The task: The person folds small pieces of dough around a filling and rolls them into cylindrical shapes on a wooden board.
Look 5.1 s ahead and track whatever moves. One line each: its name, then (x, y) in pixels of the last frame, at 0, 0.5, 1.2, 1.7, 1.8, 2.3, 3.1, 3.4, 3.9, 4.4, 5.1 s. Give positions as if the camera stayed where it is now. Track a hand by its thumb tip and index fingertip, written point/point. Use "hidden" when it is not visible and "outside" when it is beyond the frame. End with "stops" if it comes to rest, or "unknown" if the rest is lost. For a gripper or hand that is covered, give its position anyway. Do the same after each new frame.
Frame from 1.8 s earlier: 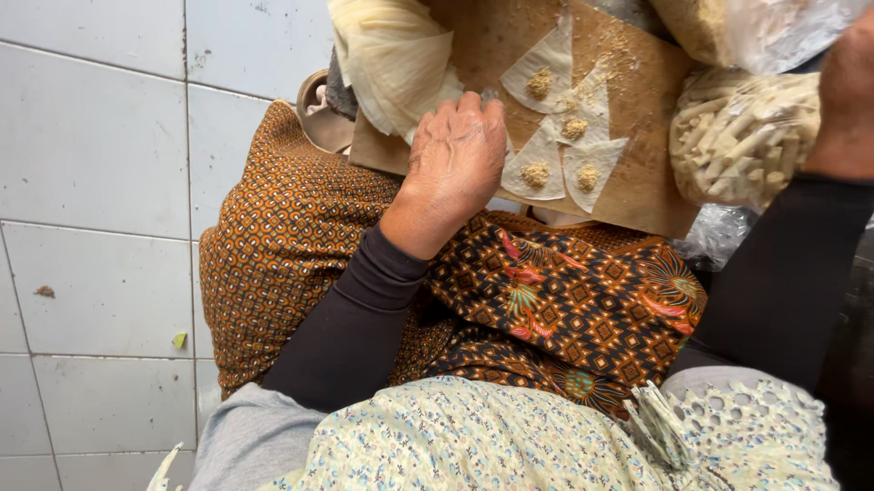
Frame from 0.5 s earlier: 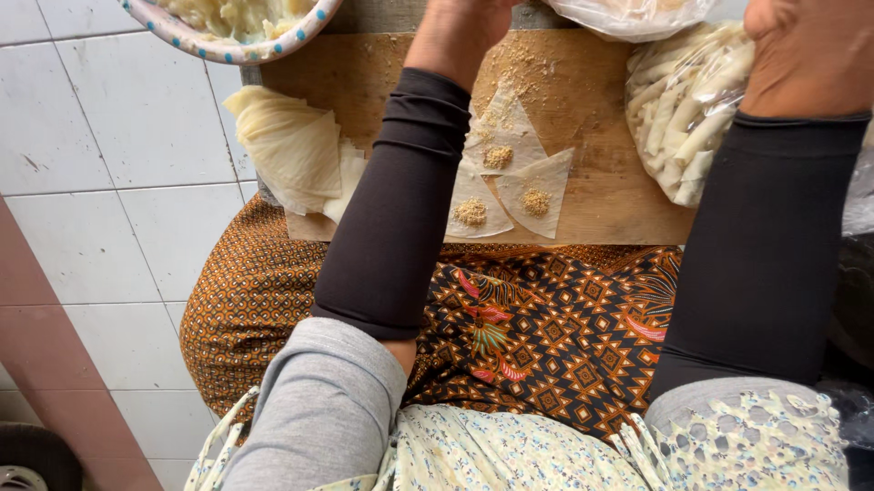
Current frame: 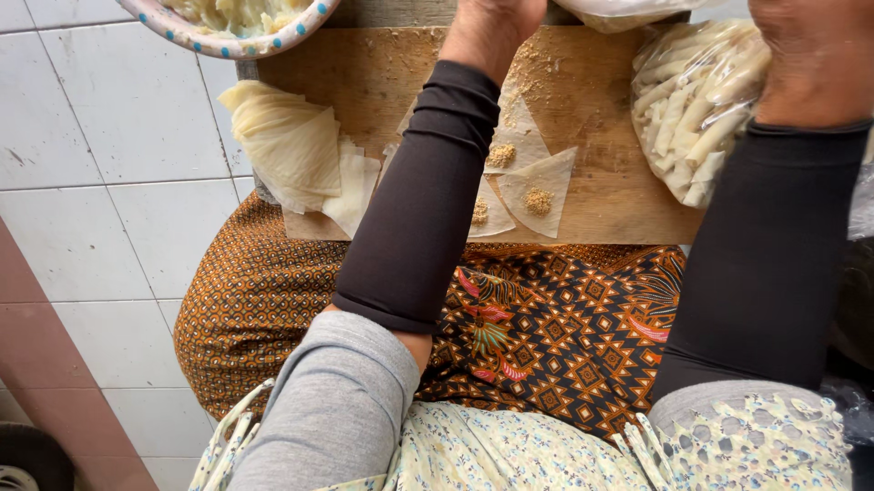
triangular dough wrapper with filling: (538, 195) (538, 195) (538, 195) (565, 208) (567, 206) (569, 207) (567, 208) (561, 212) (564, 205) (563, 205) (561, 225)
left hand: outside (498, 87)/(479, 81) (452, 207)/(453, 198) (531, 195)/(530, 190) (532, 193)/(532, 189) (539, 187)/(538, 182) (557, 198)/(560, 180) (552, 222)/(554, 197) (551, 233)/(536, 215) (547, 224)/(542, 210) (559, 229)/(549, 209)

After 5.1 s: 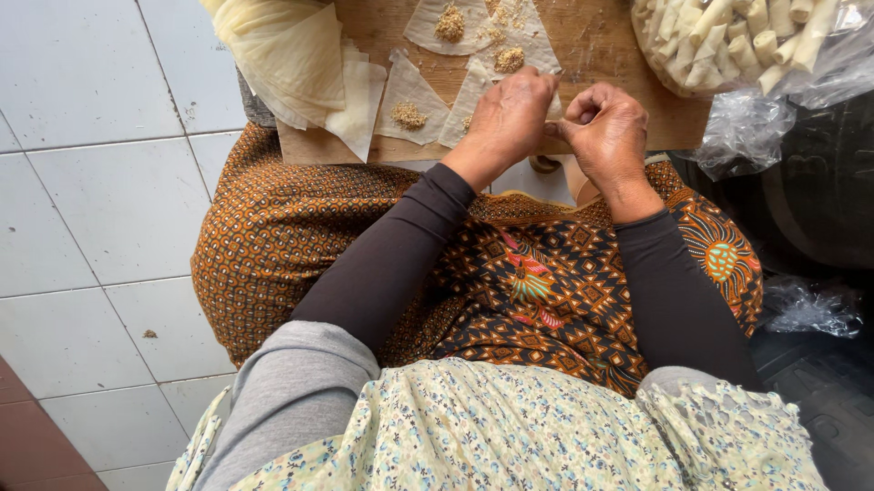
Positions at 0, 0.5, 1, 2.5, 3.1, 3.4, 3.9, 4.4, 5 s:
triangular dough wrapper with filling: (553, 116) (546, 106) (542, 101) outside hidden hidden hidden hidden hidden
triangular dough wrapper with filling: (516, 48) (516, 48) (516, 48) (516, 48) (516, 48) (516, 48) (516, 48) (523, 42) (547, 64)
left hand: (550, 123)/(539, 102) (543, 136)/(531, 117) (530, 128)/(529, 123) (512, 51)/(503, 41) (456, 59)/(452, 60) (464, 61)/(455, 60) (472, 65)/(466, 64) (488, 57)/(483, 52) (484, 43)/(473, 34)
right hand: (555, 123)/(569, 119) (558, 132)/(552, 123) (551, 134)/(551, 104) (796, 48)/(812, 24) (579, 68)/(581, 55) (544, 68)/(556, 64) (560, 59)/(564, 61) (571, 58)/(575, 58) (586, 93)/(590, 88)

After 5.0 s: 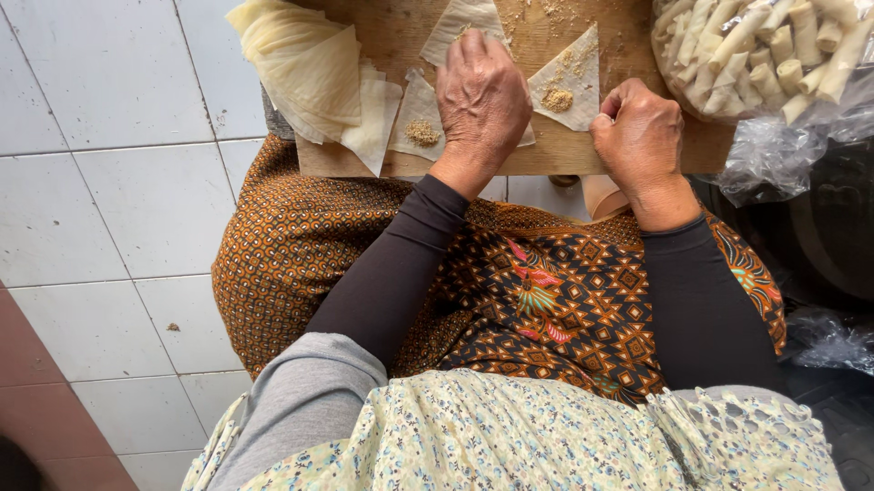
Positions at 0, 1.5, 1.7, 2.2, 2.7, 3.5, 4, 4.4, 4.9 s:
triangular dough wrapper with filling: (526, 135) (488, 103) (490, 113) (487, 138) (472, 141) (470, 126) (471, 123) (471, 117) (488, 151)
left hand: (503, 64)/(494, 55) (466, 103)/(467, 81) (477, 102)/(478, 96) (501, 116)/(506, 101) (494, 124)/(503, 95) (498, 131)/(500, 129) (500, 141)/(492, 136) (495, 129)/(496, 120) (497, 151)/(494, 146)
right hand: (605, 113)/(609, 109) (535, 114)/(537, 106) (536, 118)/(539, 110) (540, 136)/(529, 120) (521, 145)/(519, 120) (533, 148)/(511, 132) (521, 129)/(522, 121) (525, 128)/(517, 118) (516, 157)/(517, 151)

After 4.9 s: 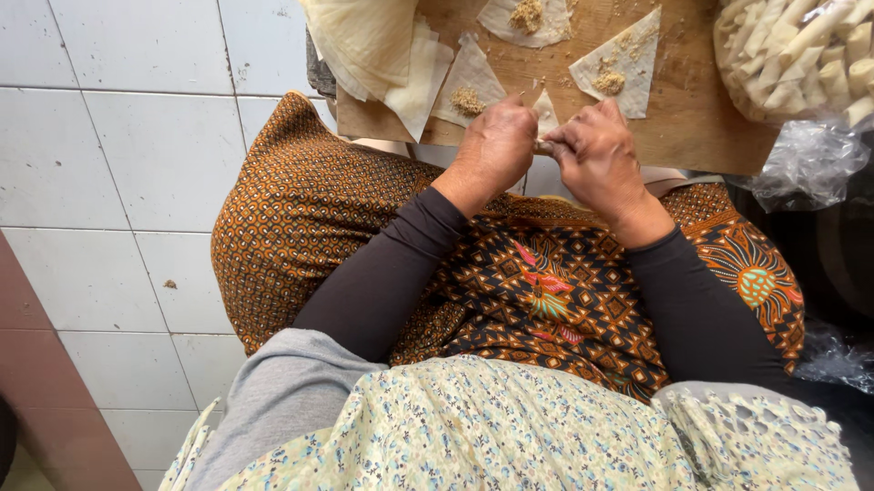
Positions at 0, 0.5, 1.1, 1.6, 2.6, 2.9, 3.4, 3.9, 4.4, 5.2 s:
clear plastic bag of dough rolls: (798, 59) (798, 59) (798, 59) (798, 59) (822, 41) (838, 43) (835, 36) (846, 37) stops
small dough roll: hidden hidden hidden hidden hidden hidden (571, 102) (612, 80) hidden hidden
left hand: (527, 136)/(525, 131) (528, 147)/(527, 144) (526, 134)/(530, 127) (524, 147)/(528, 95) (468, 68)/(453, 53) (452, 69)/(433, 53) (507, 144)/(489, 128) (518, 139)/(504, 124) (566, 100)/(553, 84) (604, 61)/(607, 49)
right hand: (548, 143)/(550, 138) (547, 150)/(547, 143) (557, 143)/(550, 120) (545, 143)/(567, 91) outside outside (691, 85)/(803, 21) (616, 112)/(632, 80) (764, 118)/(757, 133) (626, 104)/(641, 95)

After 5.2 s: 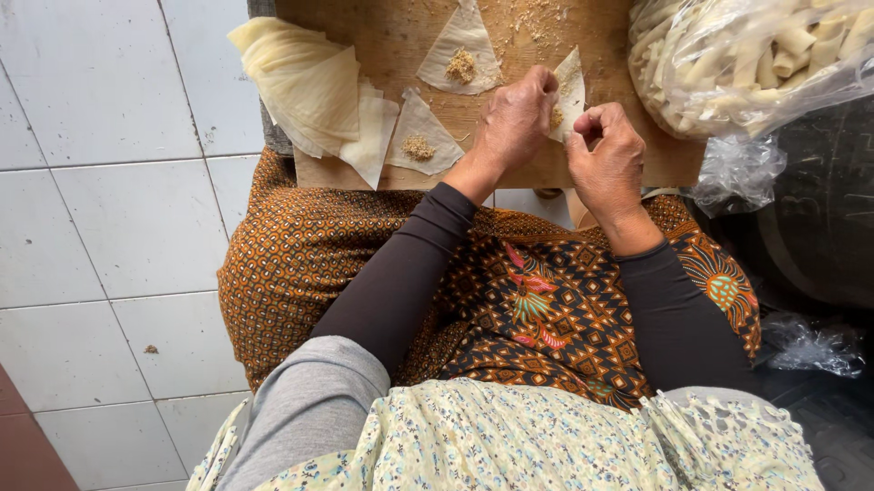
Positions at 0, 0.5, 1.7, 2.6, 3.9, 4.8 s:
triangular dough wrapper with filling: (565, 98) (561, 93) (563, 85) (556, 111) (558, 114) (561, 103)
left hand: (547, 94)/(548, 84) (547, 112)/(550, 82) (537, 111)/(539, 105) (533, 119)/(532, 116) (549, 142)/(549, 128) (563, 135)/(558, 122)
right hand: (572, 132)/(584, 122) (568, 138)/(561, 121) (556, 114)/(559, 110) (557, 131)/(559, 125) (588, 124)/(571, 96) (592, 118)/(591, 95)

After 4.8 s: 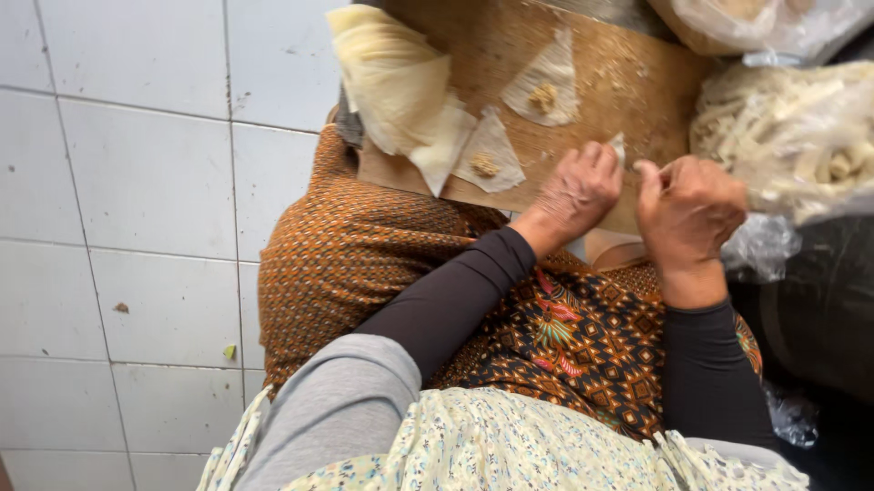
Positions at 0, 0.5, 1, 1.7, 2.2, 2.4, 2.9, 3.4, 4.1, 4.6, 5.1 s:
triangular dough wrapper with filling: (617, 150) (621, 145) (624, 139) (609, 158) (609, 162) (609, 163) (603, 173) (601, 165) (606, 148) (615, 162) (585, 202)
left hand: (606, 179)/(604, 166) (619, 174)/(620, 168) (614, 175)/(610, 167) (593, 183)/(596, 162) (591, 181)/(593, 173) (592, 176)/(593, 172) (591, 174)/(590, 169) (587, 175)/(586, 166) (581, 151)/(586, 139) (589, 156)/(597, 151) (566, 199)/(573, 191)

